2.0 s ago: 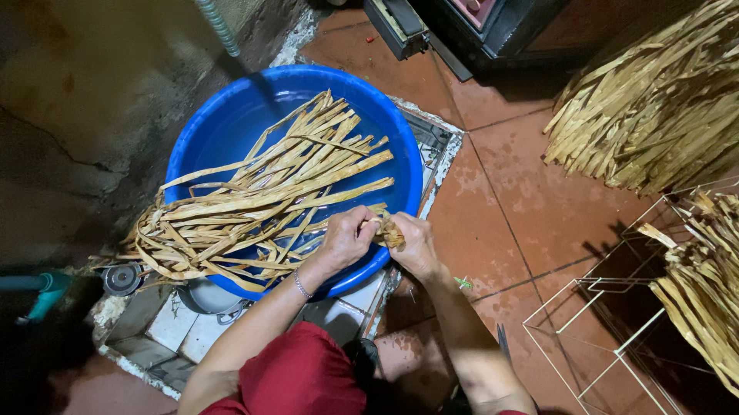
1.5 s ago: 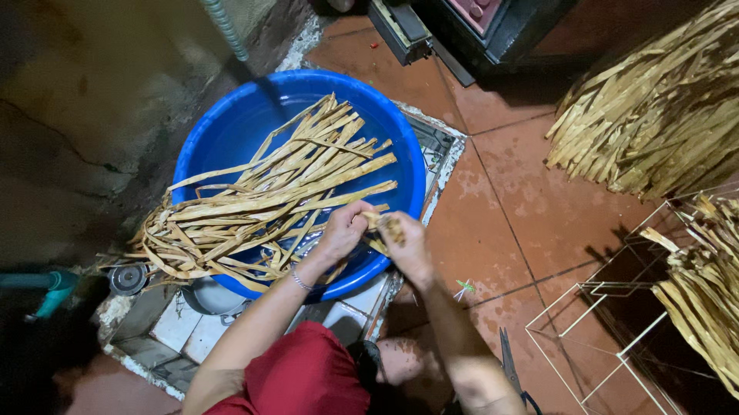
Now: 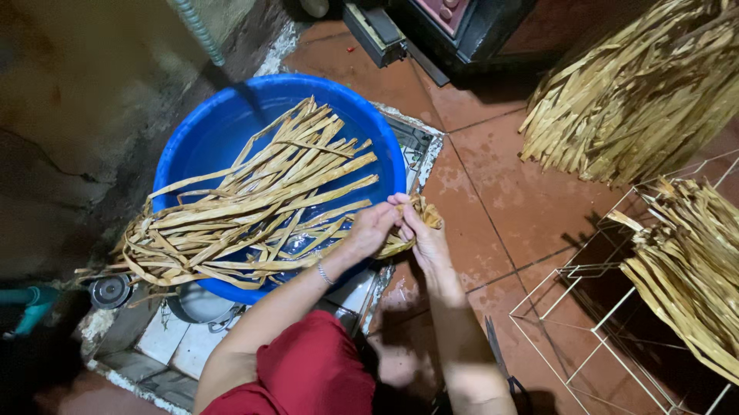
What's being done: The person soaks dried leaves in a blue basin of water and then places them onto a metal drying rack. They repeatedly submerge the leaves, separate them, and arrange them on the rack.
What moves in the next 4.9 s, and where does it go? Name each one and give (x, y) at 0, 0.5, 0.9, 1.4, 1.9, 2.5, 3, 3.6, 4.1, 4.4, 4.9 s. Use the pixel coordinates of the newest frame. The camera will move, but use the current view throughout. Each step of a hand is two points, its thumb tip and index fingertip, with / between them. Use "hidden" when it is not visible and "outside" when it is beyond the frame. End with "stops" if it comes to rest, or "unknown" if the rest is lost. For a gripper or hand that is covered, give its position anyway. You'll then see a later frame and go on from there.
thick bundle of dried leaves: (398, 236) (395, 223) (399, 220) (357, 237) (357, 249) (389, 238) (404, 222) (408, 198) (411, 208) (434, 202) (415, 223)
left hand: (394, 212)/(400, 220) (392, 236)/(384, 238) (342, 231)/(339, 227) (315, 226)/(314, 225) (333, 206)/(330, 204) (398, 224)/(390, 224) (352, 238)/(352, 238) (322, 230)/(316, 210) (386, 224)/(389, 207) (353, 233)/(356, 220) (312, 243)/(306, 242)
right hand: (409, 207)/(402, 200) (498, 187)/(494, 188) (531, 179)/(520, 183) (395, 215)/(394, 217) (394, 212)/(387, 213) (423, 204)/(406, 208) (553, 182)/(537, 184) (523, 166)/(505, 169) (520, 157)/(502, 165) (608, 149)/(586, 159) (519, 159)/(502, 171)

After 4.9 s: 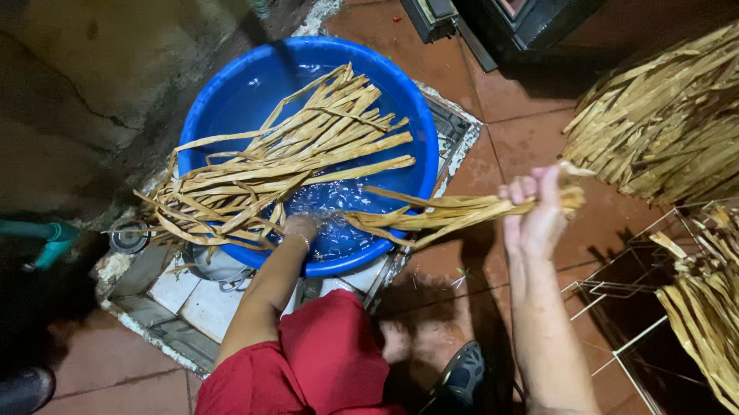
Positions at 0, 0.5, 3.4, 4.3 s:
thick bundle of dried leaves: (439, 216) (499, 188) (684, 352) (724, 351)
left hand: (328, 222)/(321, 219) (309, 213)/(302, 211) (668, 308)/(661, 313) (660, 315)/(691, 305)
right hand: (566, 163)/(545, 175) (718, 152)/(682, 154) outside (714, 384)/outside

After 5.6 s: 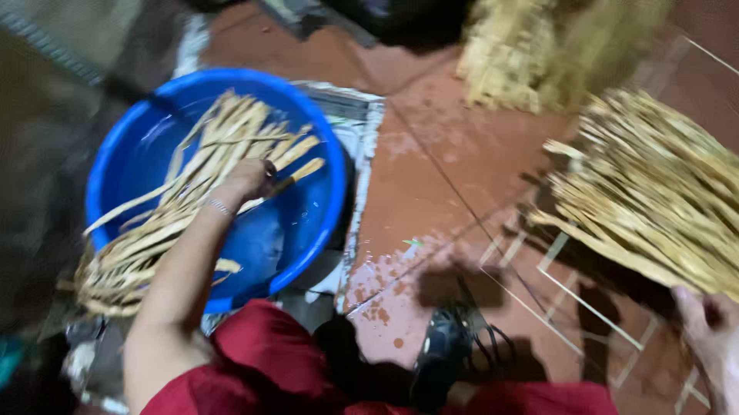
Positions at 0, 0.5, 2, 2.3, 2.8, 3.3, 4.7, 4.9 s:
thin bunch of dried leaf strips: (283, 184) (247, 227) hidden (337, 185) (342, 187) (296, 212) (253, 234) (259, 240)
left hand: (280, 184)/(272, 181) (293, 216)/(281, 193) (325, 189)/(323, 198) (327, 197)/(324, 203) (328, 202)/(323, 206) (274, 236)/(272, 233) (306, 187)/(304, 187) (314, 195)/(310, 194)
right hand: (651, 288)/(675, 290) (393, 256)/(396, 252) (342, 161)/(332, 168) (369, 138)/(363, 145) (413, 120)/(412, 119) (376, 129)/(375, 131) (310, 167)/(298, 170) (330, 166)/(321, 174)

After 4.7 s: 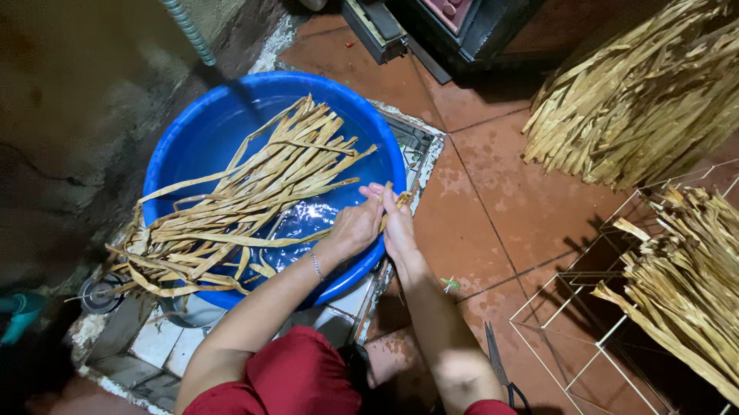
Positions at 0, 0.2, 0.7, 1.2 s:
thin bunch of dried leaf strips: (318, 236) (318, 243) (392, 222) (378, 211)
left hand: (382, 207)/(377, 206) (386, 217)/(379, 215) (384, 234)/(378, 232) (330, 239)/(332, 218)
right hand: (389, 190)/(376, 189) (406, 193)/(393, 198) (503, 174)/(500, 176) (563, 162)/(550, 161)

